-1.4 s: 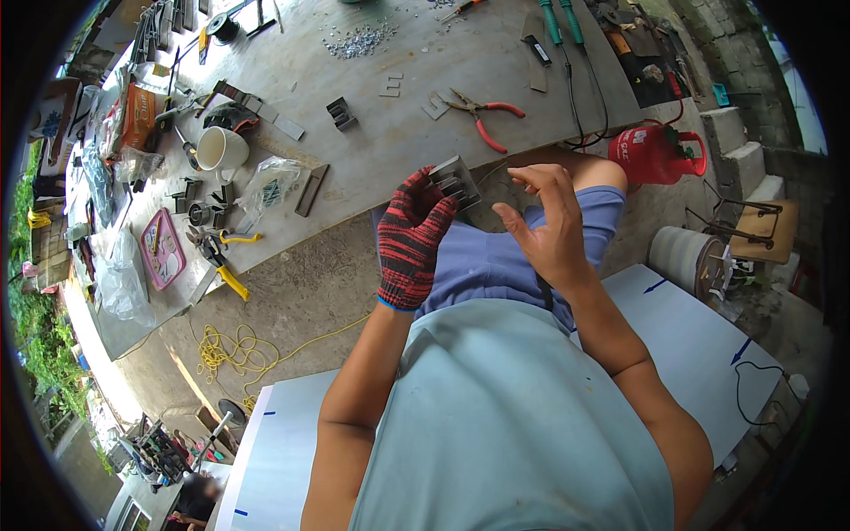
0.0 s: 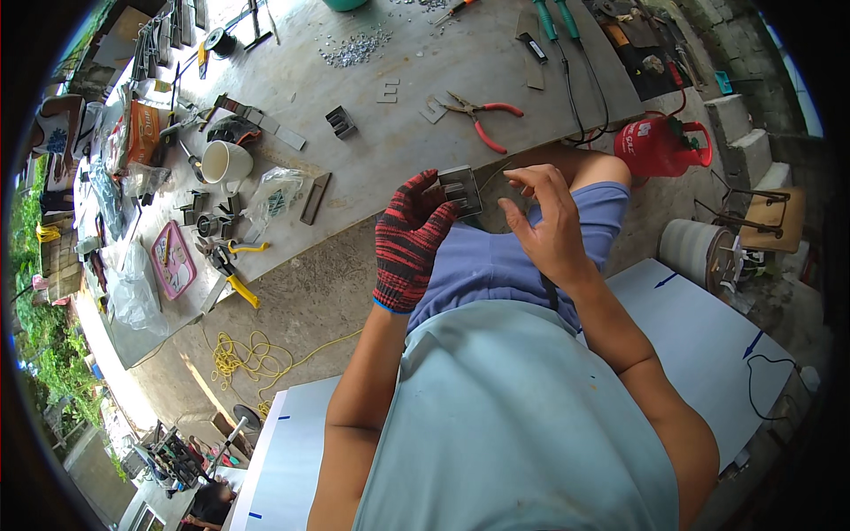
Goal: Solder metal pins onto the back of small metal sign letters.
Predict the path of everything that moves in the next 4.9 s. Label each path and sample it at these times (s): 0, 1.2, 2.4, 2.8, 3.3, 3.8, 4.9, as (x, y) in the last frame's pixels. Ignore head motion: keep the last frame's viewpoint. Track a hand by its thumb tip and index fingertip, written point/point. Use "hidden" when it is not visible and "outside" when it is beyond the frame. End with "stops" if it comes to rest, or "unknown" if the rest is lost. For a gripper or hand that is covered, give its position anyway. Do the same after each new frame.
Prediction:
hollow metal letter E: (458, 192) (456, 189) (429, 153) stops
left hand: (450, 209)/(434, 175) (446, 205)/(430, 174) (389, 171)/(378, 155) stops
right hand: (505, 203)/(511, 174) (507, 203)/(512, 175) (482, 129)/(485, 120) (409, 70)/(411, 67) (385, 56)/(384, 53) (374, 61)/(380, 58) (432, 149)/(435, 137)

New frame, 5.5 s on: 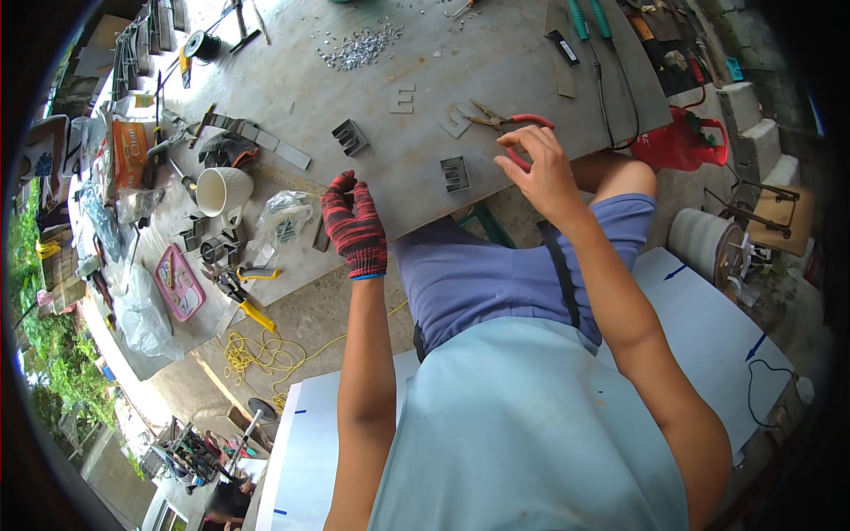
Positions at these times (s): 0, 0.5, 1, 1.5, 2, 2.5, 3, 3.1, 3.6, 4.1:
red-handled needle-nose pliers: (505, 123) (505, 123) (508, 130) (498, 150) (383, 191) (403, 158) (409, 147) (410, 147) (396, 146) (391, 140)
left hand: (362, 186)/(351, 176) (317, 206)/(294, 196) (389, 202)/(373, 185) (428, 210)/(398, 176) (388, 197)/(384, 187) (405, 190)/(396, 172) (415, 192)/(407, 170) (417, 193)/(407, 170) (414, 182)/(399, 162) (416, 184)/(402, 163)
right hand: (503, 158)/(506, 142) (507, 171)/(507, 151) (513, 154)/(520, 122) (494, 172)/(500, 140) (469, 208)/(472, 164) (470, 202)/(460, 157) (472, 206)/(459, 161) (473, 206)/(459, 161) (474, 198)/(454, 163) (478, 198)/(456, 164)

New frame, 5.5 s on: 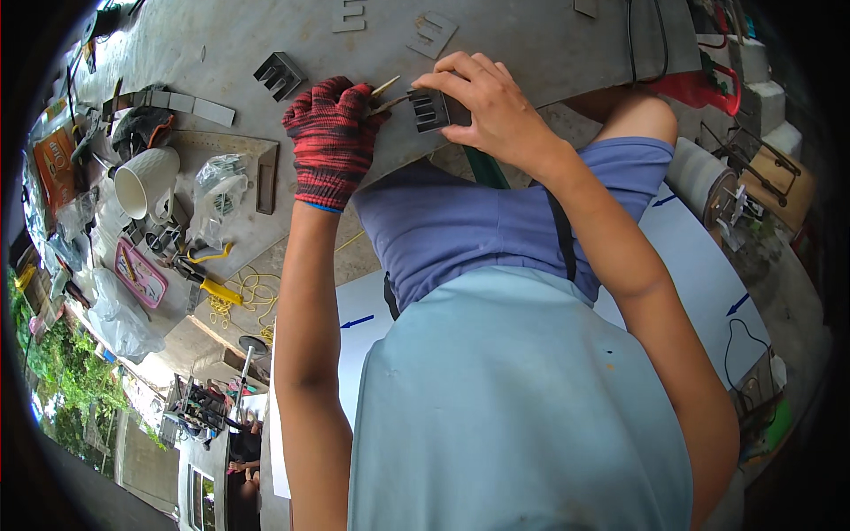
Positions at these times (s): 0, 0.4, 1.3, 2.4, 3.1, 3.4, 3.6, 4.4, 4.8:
red-handled needle-nose pliers: (368, 106) (364, 98) (368, 98) (379, 101) (387, 96) (378, 100) (380, 96) (377, 92) (376, 90)
thin metal flux applicator strip: hidden hidden hidden hidden hidden hidden hidden outside (468, 111)
right hand: (449, 126)/(422, 86) (440, 120)/(417, 82) (480, 67)/(477, 30) outside unknown

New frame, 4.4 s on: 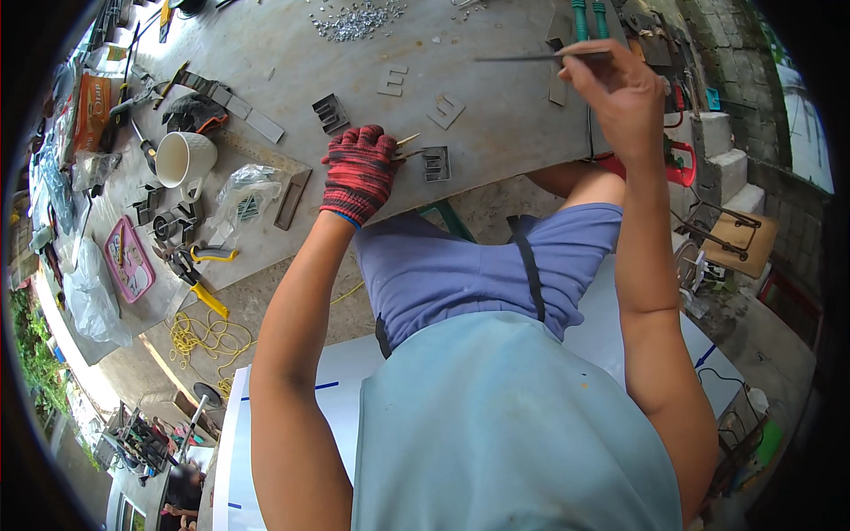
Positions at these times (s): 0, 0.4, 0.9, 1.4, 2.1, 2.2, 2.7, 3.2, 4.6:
thin metal flux applicator strip: (542, 57) (473, 159) (459, 149) (461, 155) (459, 148) (462, 147) (459, 151) (478, 141) hidden
right hand: (569, 64)/(565, 54) (483, 163)/(483, 157) (467, 153)/(466, 145) (473, 157)/(473, 149) (470, 152)/(471, 143) (474, 150)/(474, 142) (467, 155)/(468, 147) (499, 140)/(499, 128) (588, 27)/(602, 23)

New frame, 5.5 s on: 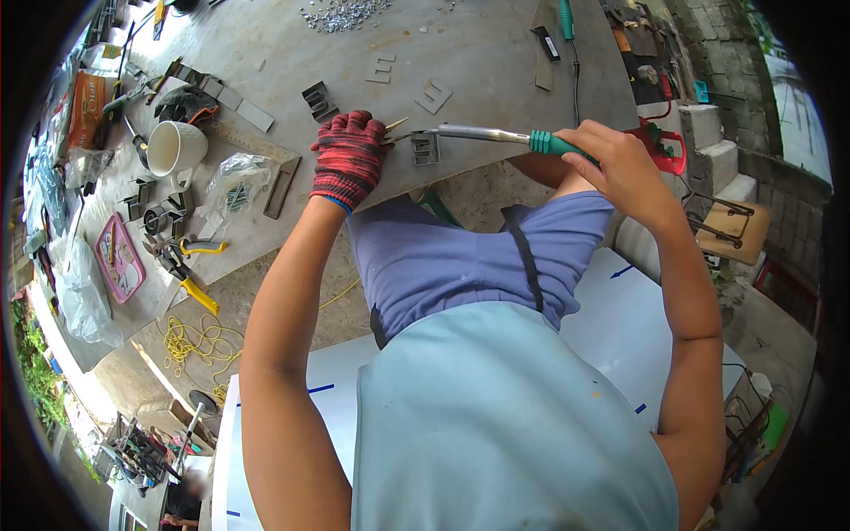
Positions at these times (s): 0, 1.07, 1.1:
right hand: (571, 159)/(563, 141) (555, 167)/(548, 145) (555, 167)/(548, 145)

